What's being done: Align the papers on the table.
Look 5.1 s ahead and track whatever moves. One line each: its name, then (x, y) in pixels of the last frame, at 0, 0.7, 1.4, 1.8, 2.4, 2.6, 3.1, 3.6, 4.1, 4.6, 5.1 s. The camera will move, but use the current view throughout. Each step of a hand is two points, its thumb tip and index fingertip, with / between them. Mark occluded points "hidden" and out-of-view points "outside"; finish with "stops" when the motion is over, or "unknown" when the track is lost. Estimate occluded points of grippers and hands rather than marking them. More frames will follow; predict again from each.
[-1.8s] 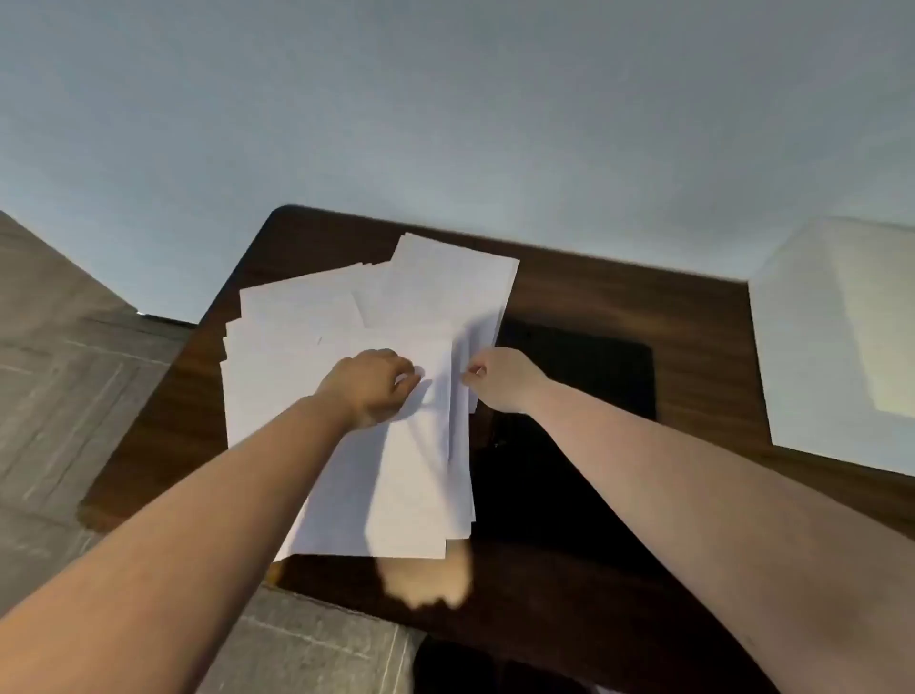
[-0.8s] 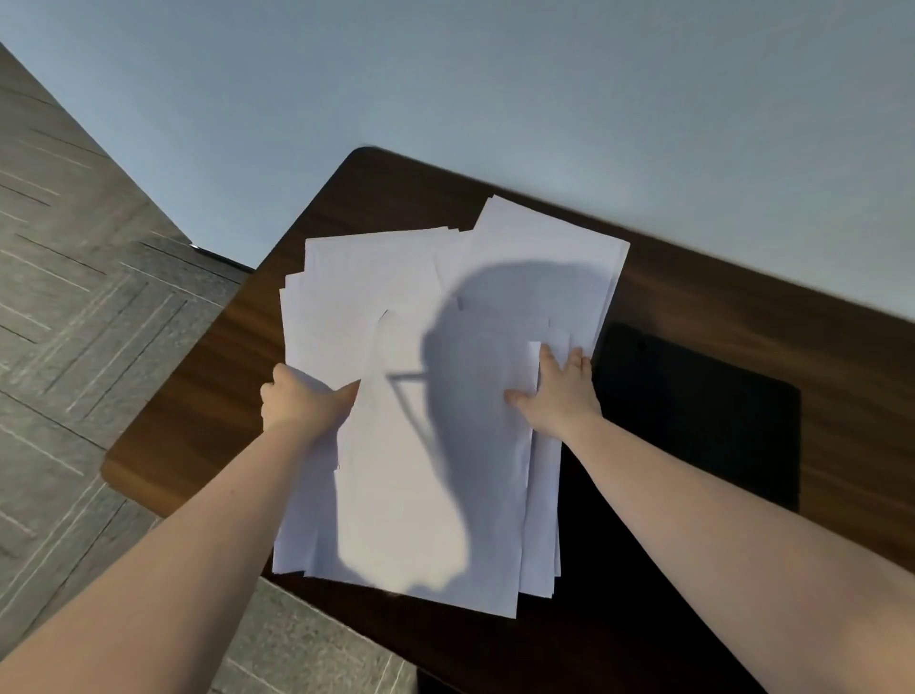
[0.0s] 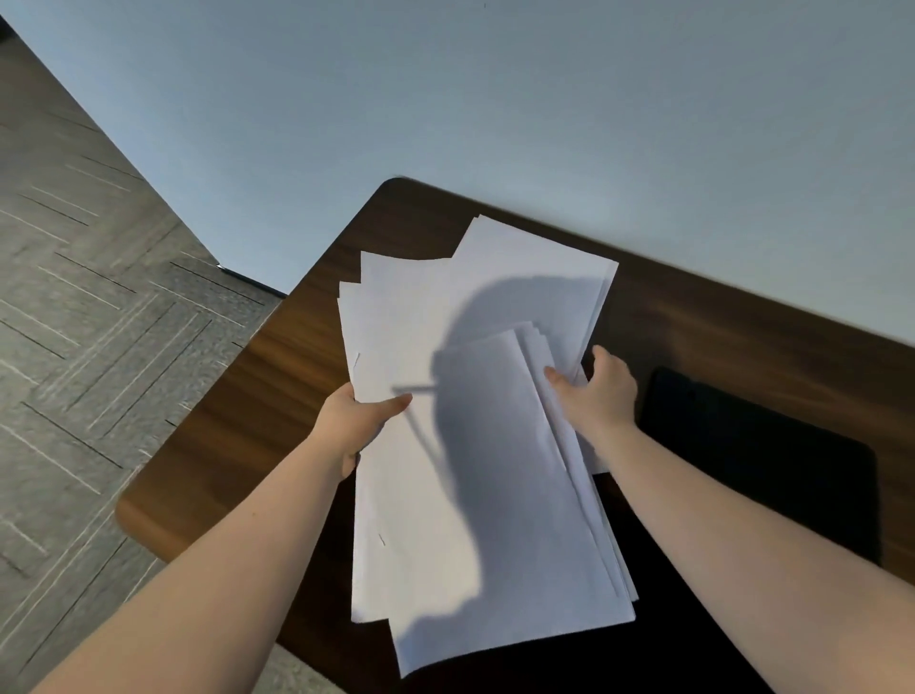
stack of white papers: (475, 425) (465, 430) (477, 412) (515, 157) (510, 163) (489, 192) (501, 263) (496, 263) (493, 235) (492, 230) (490, 245)
left hand: (410, 398)/(399, 385) (372, 356)/(365, 377) (430, 347)/(422, 340) (421, 211)/(418, 192) (415, 260)/(419, 244) (425, 245)/(413, 228) (433, 256)/(426, 216) (433, 272)/(408, 239) (398, 174)/(413, 181) (302, 94)/(345, 122) (442, 234)/(411, 214)
right hand: (548, 366)/(593, 351) (582, 343)/(594, 358) (529, 341)/(596, 318) (589, 258)/(571, 232) (598, 230)/(577, 207) (585, 228)/(581, 198) (579, 242)/(579, 181) (587, 245)/(583, 220) (559, 239)/(572, 196) (550, 224)/(565, 184) (544, 240)/(546, 211)

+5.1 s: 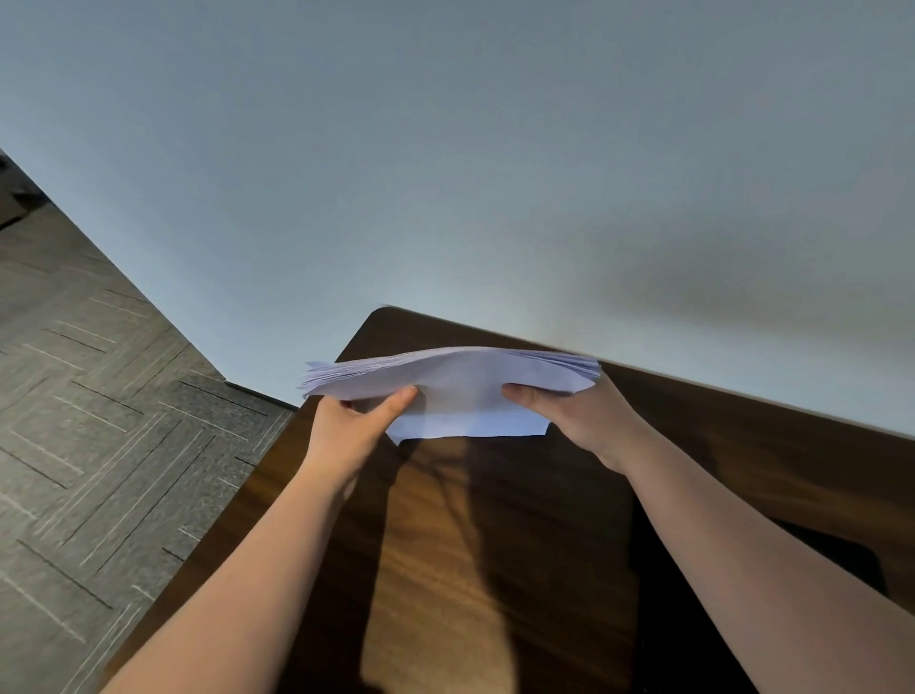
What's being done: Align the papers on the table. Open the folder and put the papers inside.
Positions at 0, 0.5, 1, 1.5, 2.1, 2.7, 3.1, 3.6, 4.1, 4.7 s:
stack of white papers: (457, 392) (458, 382) (490, 466) (523, 428) (520, 416) (546, 429) (545, 443) (620, 500) outside outside
black clip folder: (743, 630) (743, 630) (743, 630) (743, 630) (743, 630) (743, 630) (743, 630) (743, 630) (743, 630) (698, 659)
left hand: (412, 391)/(389, 365) (403, 377)/(397, 372) (422, 399)/(430, 403) (450, 396)/(442, 392) (486, 463)/(461, 427) (404, 329)/(410, 336) (351, 332)/(407, 363) (514, 362)/(480, 413) (784, 536)/(749, 580) (728, 589)/(630, 561)
right hand: (503, 388)/(504, 359) (511, 368)/(516, 356) (538, 424)/(531, 414) (590, 427)/(585, 425) (557, 466)/(579, 443) (590, 403)/(633, 347) (580, 412)/(585, 400) (695, 374)/(690, 374) outside outside

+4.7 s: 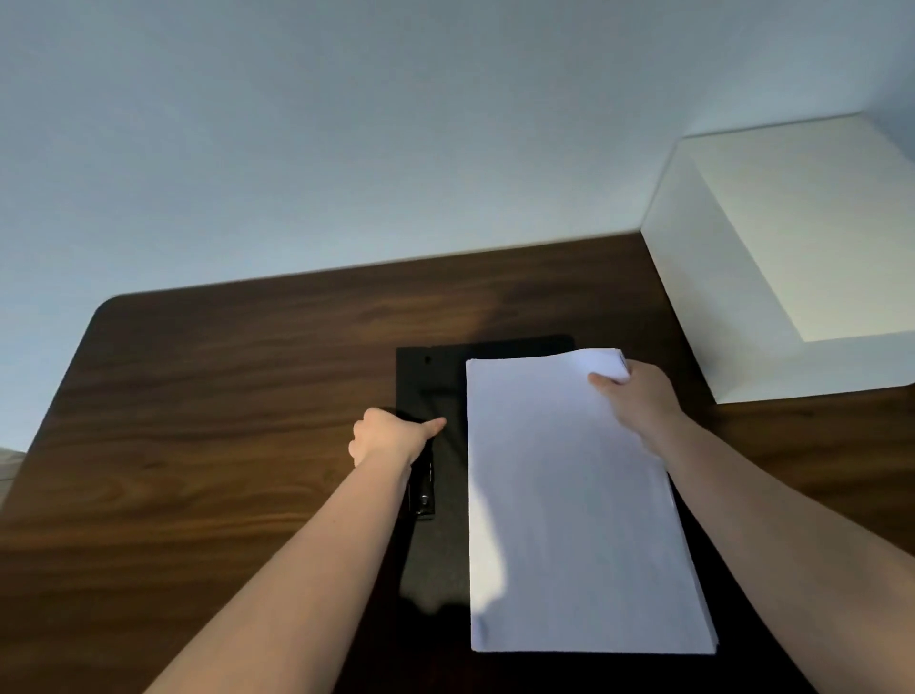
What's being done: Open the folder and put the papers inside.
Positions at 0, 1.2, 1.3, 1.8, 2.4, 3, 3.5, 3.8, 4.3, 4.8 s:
stack of white papers: (572, 497) (519, 436) (536, 429) (555, 426) (537, 417) (438, 414) (437, 421) (435, 421) (422, 415) (412, 410)
black clip folder: (457, 472) (342, 418) (342, 416) (345, 416) (331, 408) (274, 418) (283, 426) stops
left hand: (452, 410)/(400, 427) (349, 404)/(321, 375) (379, 404)/(357, 370) (433, 380)/(391, 338) (339, 334)/(359, 308) (86, 413)/(80, 387) (309, 376)/(277, 381) (311, 371)/(290, 382) (298, 384)/(293, 410) (302, 381)/(294, 409)
right hand: (592, 371)/(601, 380) (523, 323)/(534, 337) (537, 316)/(549, 331) (556, 308)/(569, 320) (528, 298)/(540, 301) (411, 309)/(422, 306) (431, 314)/(441, 315) (435, 310)/(447, 311) (420, 305)/(433, 312) (405, 302)/(415, 307)

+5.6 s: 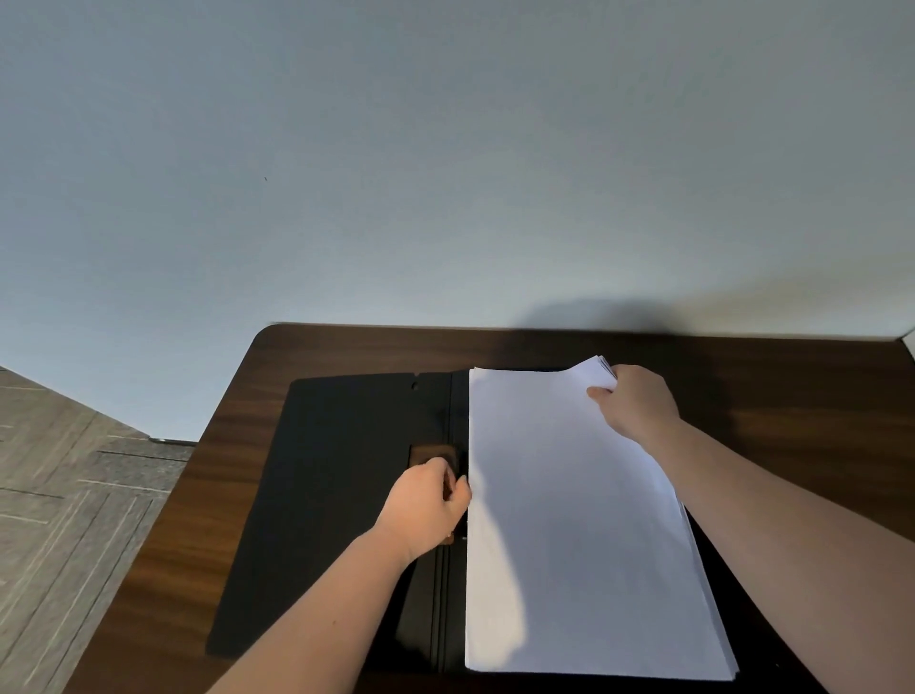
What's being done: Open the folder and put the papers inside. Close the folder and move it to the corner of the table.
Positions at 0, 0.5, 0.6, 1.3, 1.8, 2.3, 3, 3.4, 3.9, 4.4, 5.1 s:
stack of white papers: (579, 518) (576, 516) (577, 515) (574, 515) (570, 511) stops
left hand: (466, 477)/(453, 486) (455, 485)/(488, 463) (458, 485)/(490, 464) (476, 485)/(496, 463) (464, 482)/(500, 444) (467, 481)/(498, 441) (466, 482)/(489, 447) (477, 477)/(486, 437) (474, 476)/(473, 433) (484, 481)/(458, 428) (331, 504)/(235, 521)
right hand: (595, 385)/(604, 391) (586, 383)/(596, 390) (587, 381)/(596, 389) (584, 388)/(591, 389) (580, 380)/(589, 378) (572, 377)/(589, 374) (571, 376)/(592, 372) (572, 374)/(609, 346) (472, 539)/(457, 463) (471, 550)/(468, 447) (589, 446)/(614, 399)

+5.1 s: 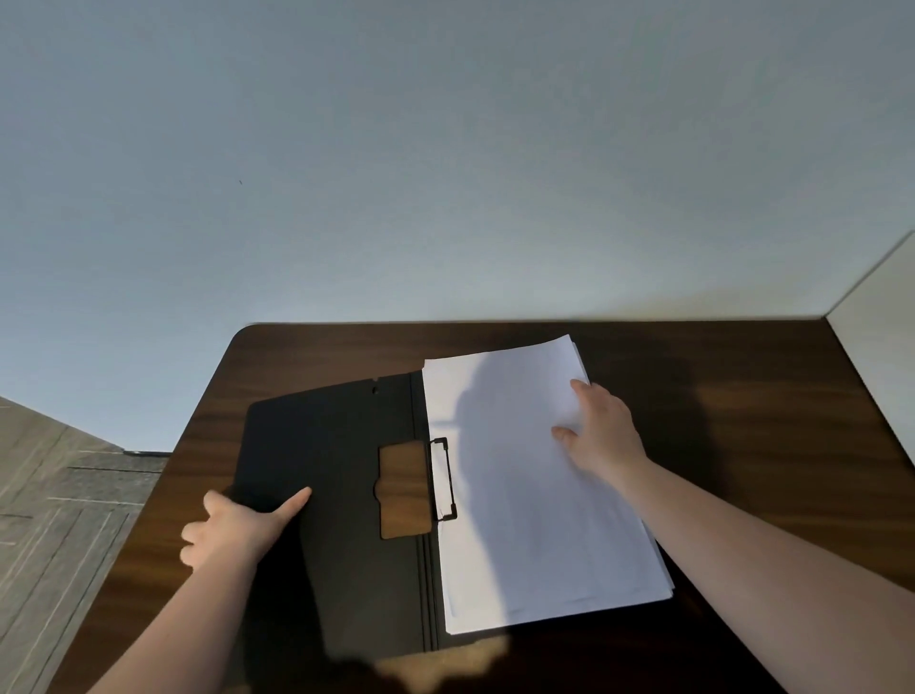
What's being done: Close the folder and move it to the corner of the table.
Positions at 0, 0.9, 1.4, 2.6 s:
stack of white papers: (532, 484) (601, 508) (496, 496) (694, 418)
black clip folder: (417, 504) (510, 496) (590, 507) (789, 441)
left hand: (312, 491)/(218, 513) (552, 359)/(516, 401) (514, 470)/(487, 474) (716, 447)/(687, 407)
right hand: (553, 425)/(575, 381) (650, 441)/(648, 397) (667, 470)/(658, 424) (801, 450)/(838, 419)

